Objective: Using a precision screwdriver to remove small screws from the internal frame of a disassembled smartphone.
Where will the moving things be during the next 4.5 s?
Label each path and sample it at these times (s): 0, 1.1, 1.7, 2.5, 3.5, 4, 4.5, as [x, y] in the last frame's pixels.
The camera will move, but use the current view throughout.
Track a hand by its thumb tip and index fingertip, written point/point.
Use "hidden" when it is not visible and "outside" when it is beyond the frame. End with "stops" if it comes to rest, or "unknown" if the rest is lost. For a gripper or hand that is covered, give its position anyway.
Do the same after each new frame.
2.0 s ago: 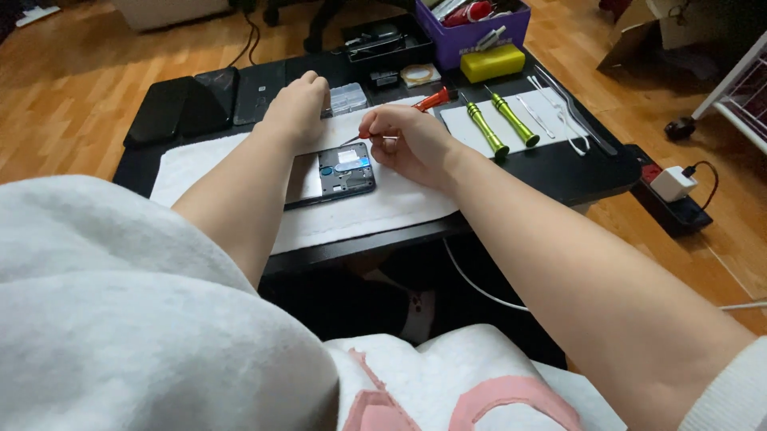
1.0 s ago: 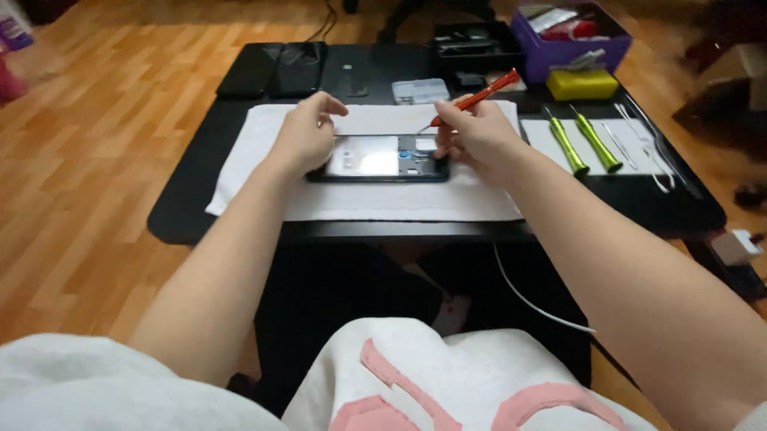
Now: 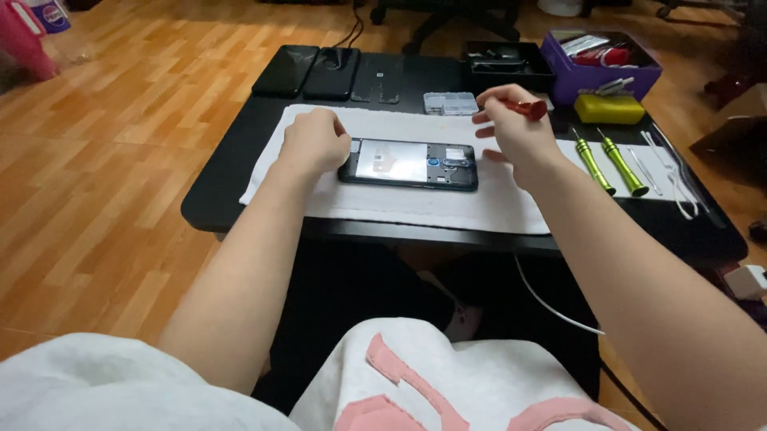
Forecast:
red precision screwdriver: [518, 108] [565, 110] [461, 85] [464, 94] [439, 89] [436, 92] [434, 92]
opened smartphone with exposed internals: [407, 164] [484, 166] [489, 167] stops
left hand: [338, 139]/[342, 139] [419, 154]/[413, 147] [411, 160]/[413, 153] [414, 145]/[425, 144] [418, 146]/[426, 146] [418, 147]/[425, 139] [424, 140]/[432, 141]
right hand: [489, 106]/[479, 101] [538, 138]/[547, 105] [433, 95]/[439, 118] [437, 103]/[447, 108] [420, 117]/[431, 123] [420, 117]/[422, 124] [422, 115]/[421, 114]

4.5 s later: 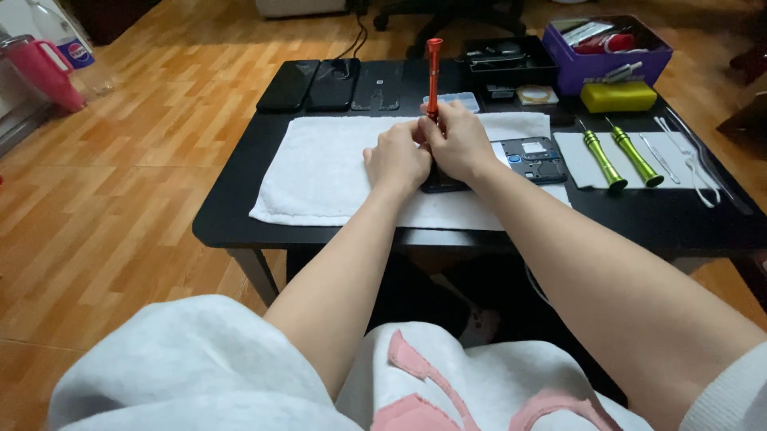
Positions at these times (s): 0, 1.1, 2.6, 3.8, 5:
red precision screwdriver: [433, 93] [433, 92] [457, 95] [453, 103] [449, 109]
left hand: [426, 142]/[434, 143] [429, 142]/[432, 142] [433, 149]/[436, 143] [437, 156]/[430, 153] [437, 162]/[431, 150]
right hand: [422, 118]/[421, 116] [425, 115]/[431, 109] [425, 114]/[429, 127] [428, 114]/[436, 130] [414, 113]/[432, 146]

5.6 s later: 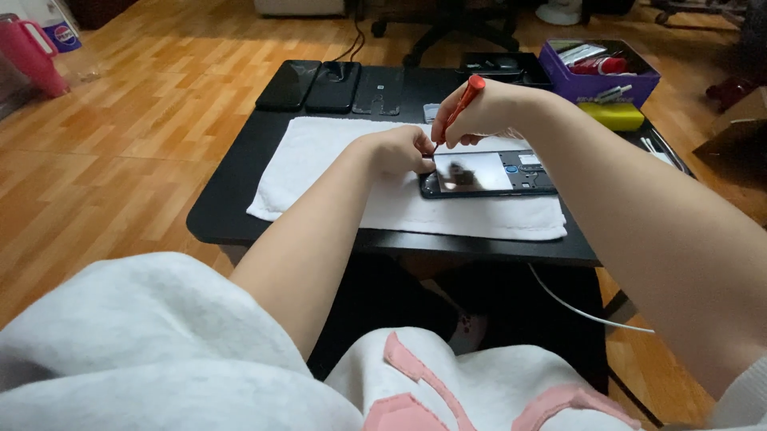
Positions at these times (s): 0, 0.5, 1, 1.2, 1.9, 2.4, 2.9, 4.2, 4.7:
red precision screwdriver: [453, 116] [460, 115] [463, 103] [460, 102] [458, 105] [448, 107] stops
right hand: [450, 144]/[437, 146] [441, 138]/[450, 141] [442, 131]/[447, 124] [438, 124]/[444, 124] [435, 122]/[441, 122] [433, 136]/[434, 134] [428, 132]/[444, 141] [430, 145]/[432, 143] [423, 114]/[428, 143]

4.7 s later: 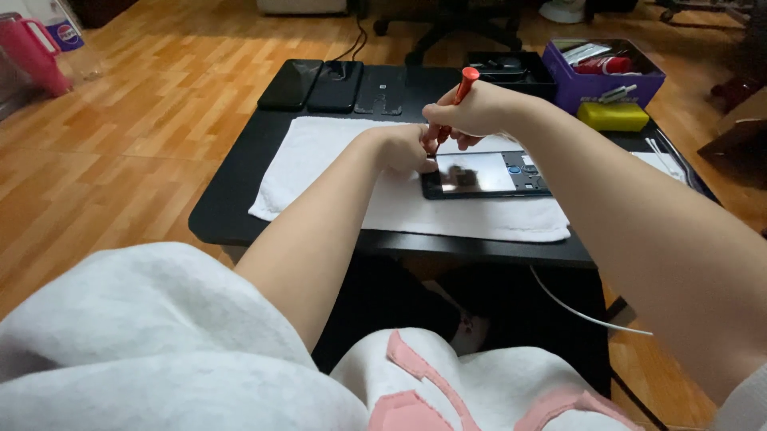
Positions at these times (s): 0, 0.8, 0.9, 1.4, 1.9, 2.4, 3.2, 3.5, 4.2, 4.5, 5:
right hand: [425, 112]/[431, 142] [430, 137]/[437, 144] [429, 116]/[438, 143] [433, 137]/[448, 133] [440, 140]/[439, 135] [437, 129]/[438, 126] [426, 114]/[435, 136] [432, 134]/[446, 136] [423, 127]/[436, 142] [435, 121]/[459, 141] [446, 139]/[436, 139]

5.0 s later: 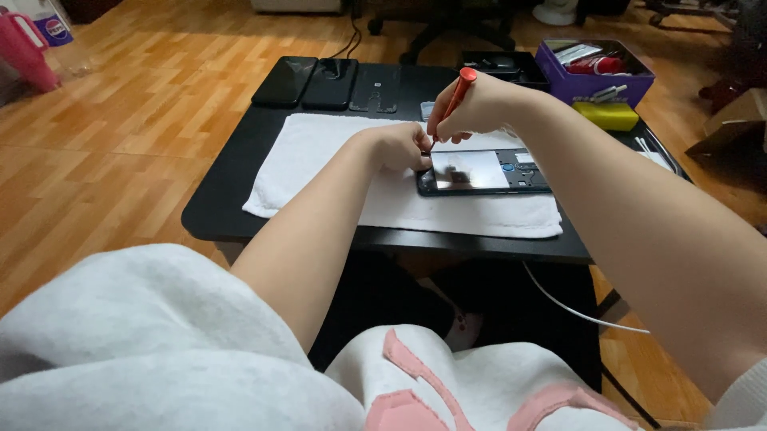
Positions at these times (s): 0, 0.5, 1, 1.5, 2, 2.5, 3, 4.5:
red precision screwdriver: [448, 109] [449, 109] [453, 110] [472, 108] [476, 105] [497, 129] stops
left hand: [430, 165]/[426, 157] [429, 165]/[425, 158] [432, 165]/[428, 158] [425, 148]/[436, 146] [435, 144]/[435, 148] [435, 121]/[432, 118] [423, 113]/[432, 115] [425, 113]/[423, 104]
right hand: [439, 137]/[430, 137] [434, 124]/[459, 149] [439, 140]/[438, 135] [445, 132]/[452, 126] [446, 130]/[451, 123] [466, 139]/[468, 134] [462, 135]/[470, 135] [461, 133]/[467, 133]

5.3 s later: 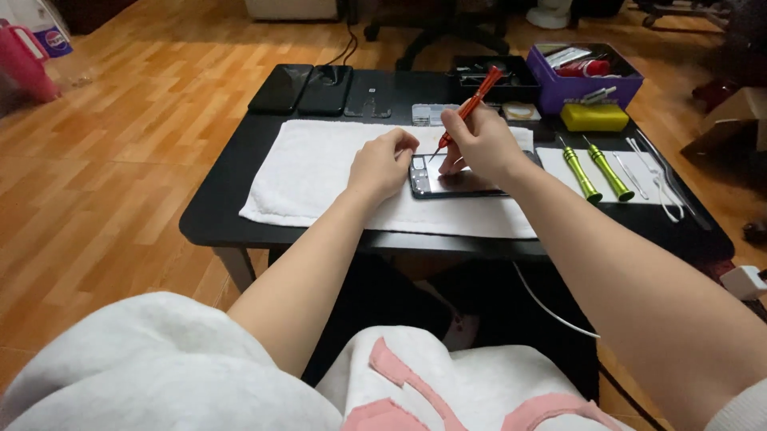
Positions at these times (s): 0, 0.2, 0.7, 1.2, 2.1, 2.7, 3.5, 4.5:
red precision screwdriver: [466, 110] [458, 114] [454, 114] [456, 110] [418, 105] [419, 103] [421, 108] [425, 110]
left hand: [409, 154]/[416, 147] [409, 154]/[417, 146] [400, 155]/[413, 140] [386, 152]/[393, 132] [405, 158]/[407, 136] [406, 159]/[412, 153] [401, 160]/[413, 160] [402, 159]/[410, 159]
right hand: [441, 112]/[445, 133] [433, 116]/[439, 133] [429, 117]/[436, 129] [432, 108]/[437, 122] [405, 125]/[409, 130] [403, 117]/[417, 133] [399, 109]/[404, 138] [395, 118]/[412, 141]

